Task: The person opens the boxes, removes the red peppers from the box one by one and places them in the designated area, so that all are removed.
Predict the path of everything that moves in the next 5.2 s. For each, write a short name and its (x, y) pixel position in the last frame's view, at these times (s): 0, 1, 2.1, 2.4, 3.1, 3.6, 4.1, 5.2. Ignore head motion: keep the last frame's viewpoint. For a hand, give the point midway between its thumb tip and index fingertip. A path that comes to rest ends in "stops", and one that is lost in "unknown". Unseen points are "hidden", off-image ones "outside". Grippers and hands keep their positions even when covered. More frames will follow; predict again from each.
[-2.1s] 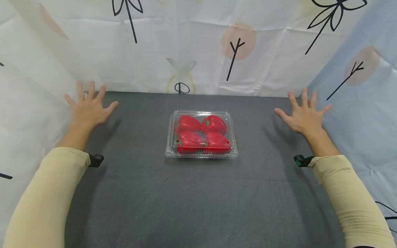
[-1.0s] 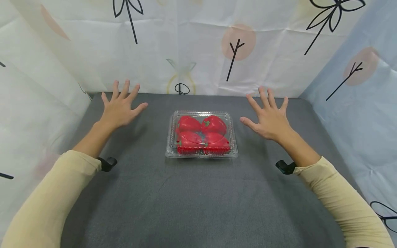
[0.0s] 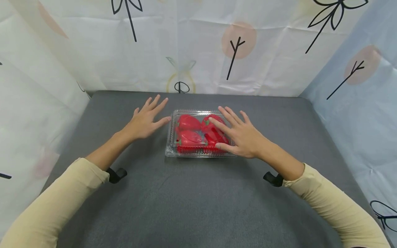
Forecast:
left hand: (166, 108) (169, 120) (167, 131) (167, 134) (166, 137) stops
right hand: (213, 133) (192, 157) (184, 159) (182, 159) (179, 156) (178, 156) (178, 154) (177, 151)

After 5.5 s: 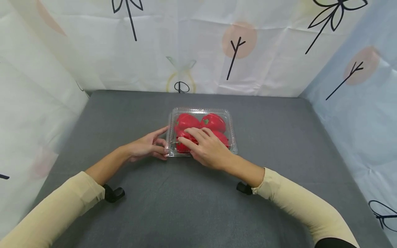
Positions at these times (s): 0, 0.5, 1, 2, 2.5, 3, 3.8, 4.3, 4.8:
right hand: (184, 147) (204, 142) (217, 135) (226, 134) (226, 135) (227, 136) (231, 123) (237, 108) (236, 95)

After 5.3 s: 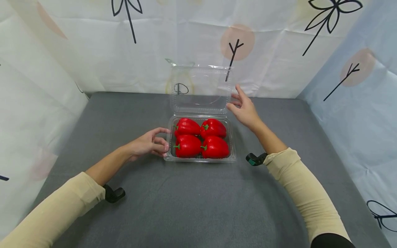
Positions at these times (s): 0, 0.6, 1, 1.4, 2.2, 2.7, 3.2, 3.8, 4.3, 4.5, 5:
red bell pepper: (216, 147) (216, 147) (216, 147) (216, 147) (216, 147) (216, 147) (216, 146) (215, 144) (216, 146) (216, 146) (225, 130)
right hand: (231, 94) (229, 100) (228, 103) (227, 108) (219, 139) (216, 146) (216, 148) (216, 148) (217, 148) (217, 147) (227, 132)

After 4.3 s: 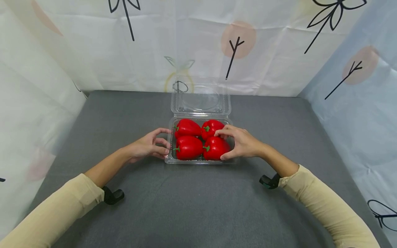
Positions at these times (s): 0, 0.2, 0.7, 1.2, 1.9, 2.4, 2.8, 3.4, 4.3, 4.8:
red bell pepper: (216, 149) (216, 148) (225, 133) (244, 115) (264, 116) (274, 120) stops
right hand: (217, 148) (218, 147) (228, 132) (249, 116) (266, 116) (276, 117) (274, 115) (277, 115) (242, 117) (221, 126)

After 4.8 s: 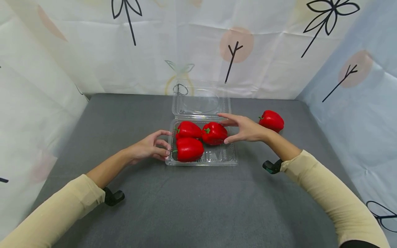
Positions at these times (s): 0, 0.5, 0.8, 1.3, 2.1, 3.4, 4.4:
red bell pepper: (215, 134) (215, 134) (215, 134) (214, 134) (219, 125) (250, 110) (247, 123)
right hand: (221, 128) (217, 130) (217, 130) (216, 129) (221, 121) (254, 107) (250, 120)

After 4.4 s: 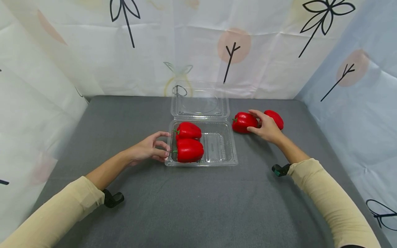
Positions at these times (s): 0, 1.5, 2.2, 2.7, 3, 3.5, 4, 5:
right hand: (248, 120) (227, 123) (205, 140) (197, 147) (195, 148) stops

